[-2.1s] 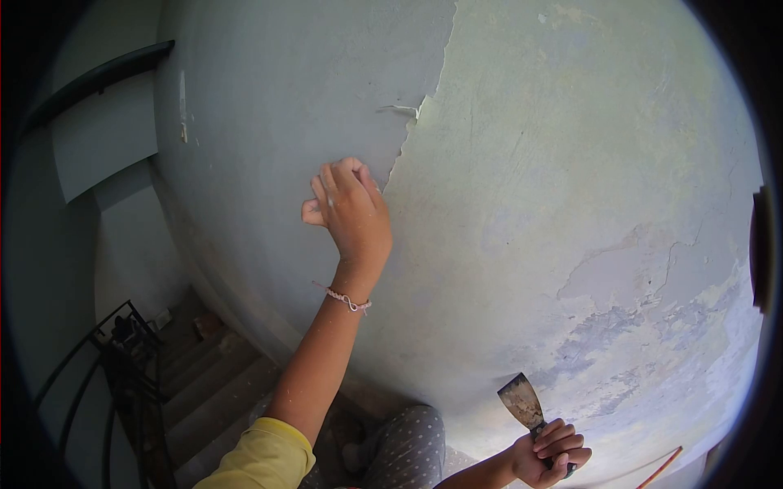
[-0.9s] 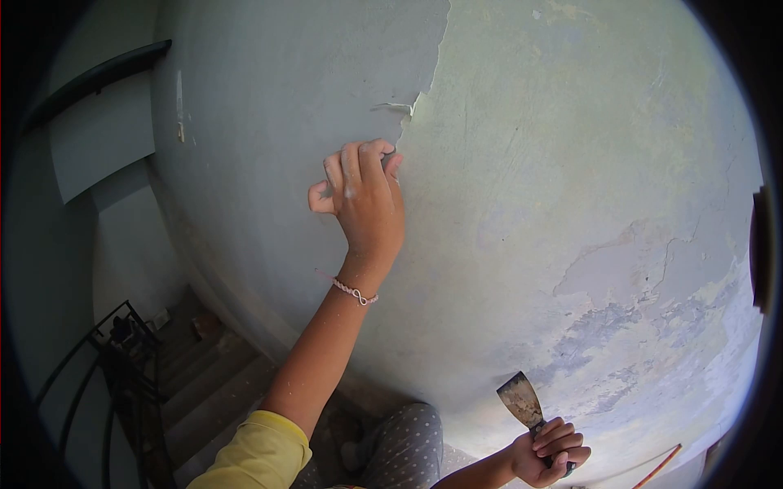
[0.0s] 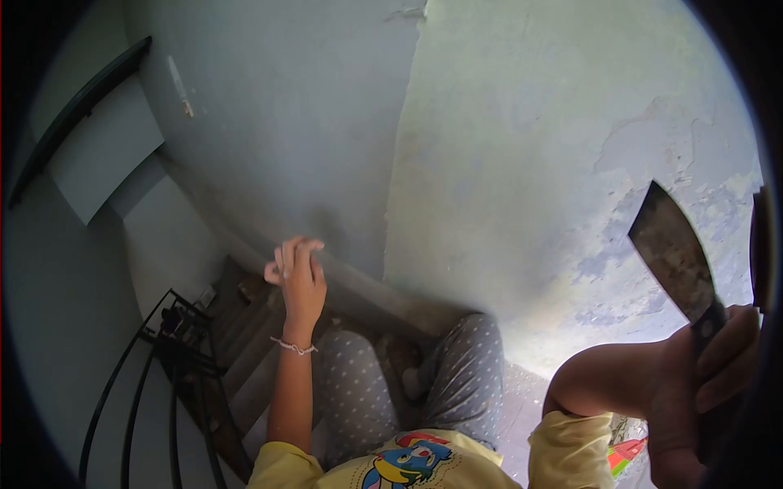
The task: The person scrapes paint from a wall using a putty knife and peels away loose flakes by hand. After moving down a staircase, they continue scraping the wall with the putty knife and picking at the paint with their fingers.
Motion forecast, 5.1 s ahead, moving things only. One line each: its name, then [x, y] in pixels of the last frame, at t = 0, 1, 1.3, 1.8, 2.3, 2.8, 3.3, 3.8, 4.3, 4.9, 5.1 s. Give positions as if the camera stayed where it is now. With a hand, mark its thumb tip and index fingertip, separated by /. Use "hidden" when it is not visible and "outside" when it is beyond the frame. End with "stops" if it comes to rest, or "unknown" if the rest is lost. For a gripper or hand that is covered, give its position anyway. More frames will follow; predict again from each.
putty knife with black handle: [700, 306] [598, 325] [588, 361] [630, 345] [635, 351] [641, 313] hidden [608, 30] [613, 10] [650, 25] outside
left hand: [312, 260]/[319, 245] [260, 413]/[248, 403] [274, 426]/[261, 419] [294, 439]/[279, 435] [305, 440]/[289, 438] [311, 470]/[293, 470] [292, 415]/[266, 404] [442, 77]/[441, 49] outside outside [464, 1]/outside
right hand: [684, 445]/[699, 422] [624, 409]/[653, 361] [603, 465]/[638, 403] [661, 445]/[671, 388] [666, 454]/[670, 399] [681, 425]/[667, 390] unknown

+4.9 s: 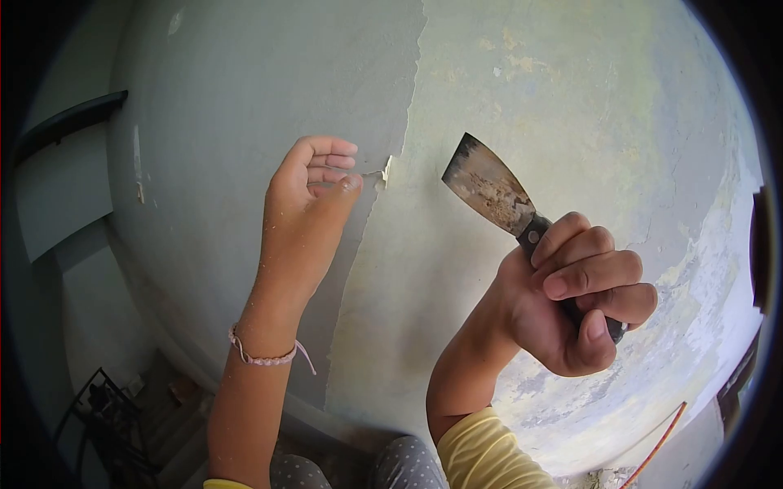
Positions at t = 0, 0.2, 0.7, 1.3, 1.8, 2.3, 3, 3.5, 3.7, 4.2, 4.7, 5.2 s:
putty knife with black handle: [529, 227] [482, 191] [498, 185] [491, 179] [474, 191] [489, 218] [443, 212] [476, 219] [480, 214] [484, 212] [580, 234] [626, 258]
left hand: [348, 186]/[351, 153] [342, 195]/[350, 157] [324, 205]/[336, 164] [332, 202]/[338, 163] [381, 190]/[372, 160] [360, 193]/[375, 162] [346, 177]/[361, 146] [358, 183]/[368, 148] [355, 185]/[367, 150] [368, 176]/[368, 148] [386, 156]/[383, 148] [387, 174]/[412, 142]
right hand: [603, 327]/[598, 308] [542, 229]/[539, 228] [557, 242]/[548, 240] [597, 268]/[587, 261] [527, 211]/[526, 217] [547, 271]/[540, 265] [493, 248]/[490, 252] [526, 261]/[523, 260] [558, 274]/[549, 269] [558, 266]/[544, 264] [647, 296]/[632, 294] [676, 318]/[662, 315]

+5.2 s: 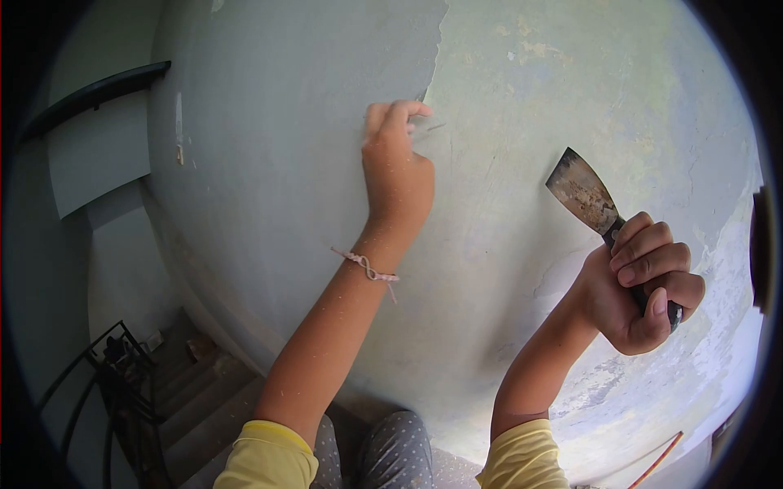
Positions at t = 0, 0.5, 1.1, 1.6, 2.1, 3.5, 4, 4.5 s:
putty knife with black handle: [611, 229] [621, 233] [620, 240] [610, 238] [598, 232] [423, 107] [417, 200] [423, 202]
left hand: [399, 142]/[423, 116] [419, 113]/[409, 102] [397, 113]/[410, 93] [427, 92]/[420, 87] [436, 109]/[436, 109] [390, 205]/[387, 162] [360, 210]/[374, 153] [360, 210]/[378, 163]
right hand: [663, 298]/[651, 297] [675, 300]/[662, 298] [671, 301]/[659, 296] [668, 304]/[654, 300] [662, 298]/[647, 294] [497, 51]/[489, 82] [476, 242]/[466, 240] [481, 241]/[471, 240]

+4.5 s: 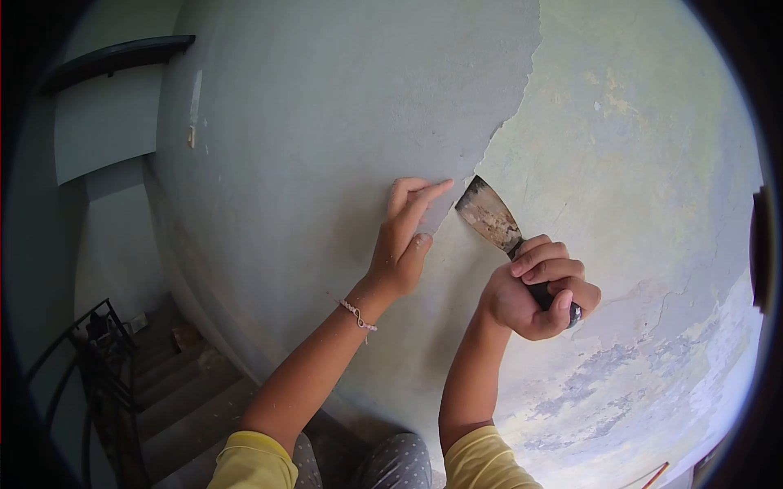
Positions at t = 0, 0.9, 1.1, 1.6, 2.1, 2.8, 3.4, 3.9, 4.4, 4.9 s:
putty knife with black handle: [515, 247] [534, 247] [536, 259] [532, 257] [532, 245] [583, 300] [586, 302] [571, 294] [568, 290] [553, 206]
left hand: [421, 237]/[447, 188] [425, 225]/[445, 184] [423, 222]/[446, 185] [430, 218]/[449, 183] [437, 211]/[453, 181] [462, 199]/[463, 181] [451, 198]/[448, 180] [473, 180]/[469, 180] [469, 174]/[482, 168] [431, 178]/[457, 153]
right hand: [575, 297]/[555, 291] [586, 295]/[576, 287] [584, 305]/[574, 296] [575, 300]/[564, 294] [577, 275]/[568, 269] [632, 336]/[621, 331] [636, 336]/[622, 333] [624, 325]/[609, 321] [620, 322]/[609, 317] [590, 207]/[589, 209]

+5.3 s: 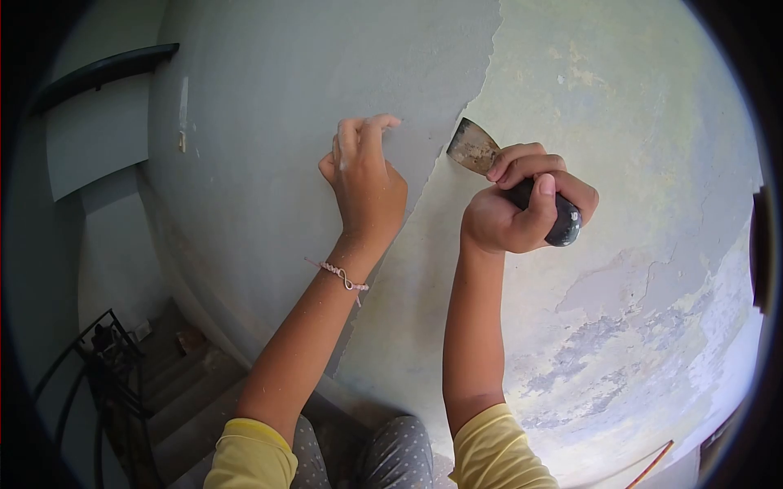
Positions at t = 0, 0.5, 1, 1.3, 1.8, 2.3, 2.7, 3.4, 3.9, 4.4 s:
putty knife with black handle: [502, 170] [559, 205] [586, 233] [587, 239] [580, 236] [553, 230] [547, 241] [546, 245] stops
left hand: [387, 150]/[395, 134] [441, 162]/[430, 152] [440, 160]/[435, 155] [435, 155]/[427, 152] [436, 146]/[413, 142] [428, 150]/[407, 143] [437, 156]/[430, 148] [446, 161]/[431, 149] [441, 157]/[431, 153] [428, 184]/[433, 169]
right hand: [549, 175]/[551, 178] [619, 226]/[615, 222] [628, 249]/[625, 247] [628, 265]/[622, 258] [628, 261]/[619, 254] [608, 253]/[600, 245] [598, 243]/[590, 239] stops

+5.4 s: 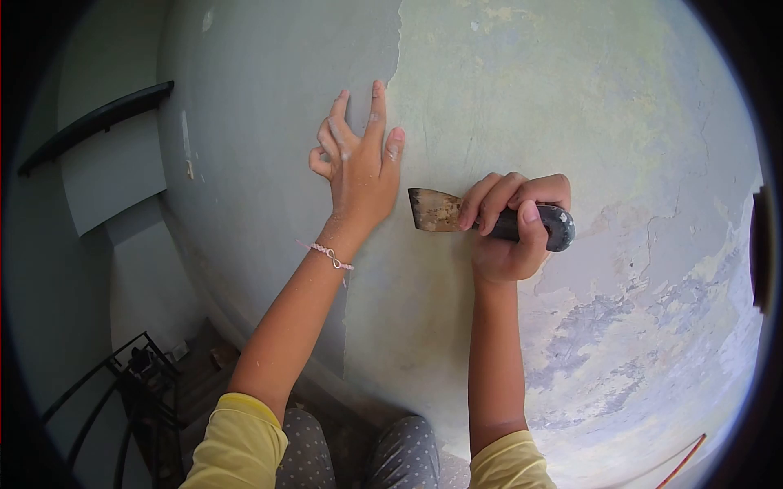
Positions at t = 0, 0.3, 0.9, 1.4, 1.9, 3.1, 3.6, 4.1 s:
putty knife with black handle: [475, 215] [475, 219] [415, 346] [347, 321] [322, 212] [268, 86] [265, 87] [261, 111]
left hand: [397, 133]/[380, 91] [383, 99]/[363, 84] [369, 264]/[351, 219] [319, 294]/[325, 262] [257, 176]/[272, 164] [272, 41]/[278, 16] [271, 42]/[276, 17] [264, 38]/[271, 14]
right hand: [530, 203]/[520, 200] [527, 202]/[518, 204] [437, 307]/[436, 315] [371, 292]/[377, 296] [362, 170]/[348, 184] [301, 36]/[295, 65] [296, 36]/[295, 65] [293, 65]/[286, 94]

